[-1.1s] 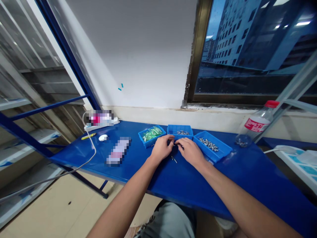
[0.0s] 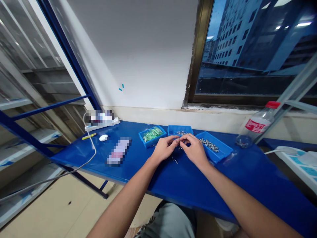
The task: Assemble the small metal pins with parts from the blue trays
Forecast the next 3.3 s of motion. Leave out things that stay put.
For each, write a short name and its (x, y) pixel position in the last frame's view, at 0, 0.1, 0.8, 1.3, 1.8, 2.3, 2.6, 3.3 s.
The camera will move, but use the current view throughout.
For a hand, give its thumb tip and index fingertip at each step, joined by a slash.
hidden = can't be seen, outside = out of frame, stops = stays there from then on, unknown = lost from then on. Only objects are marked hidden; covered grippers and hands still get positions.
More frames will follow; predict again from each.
left hand: (179, 141)/(181, 138) (180, 141)/(182, 140) (177, 142)/(178, 140) (179, 145)/(174, 144) (180, 141)/(171, 138) (175, 136)/(173, 134) stops
right hand: (181, 141)/(180, 142) (182, 142)/(179, 143) (179, 142)/(178, 141) (180, 142)/(180, 143) (179, 143)/(178, 145) (180, 141)/(179, 143) (179, 148)/(175, 149) (181, 147)/(175, 146)

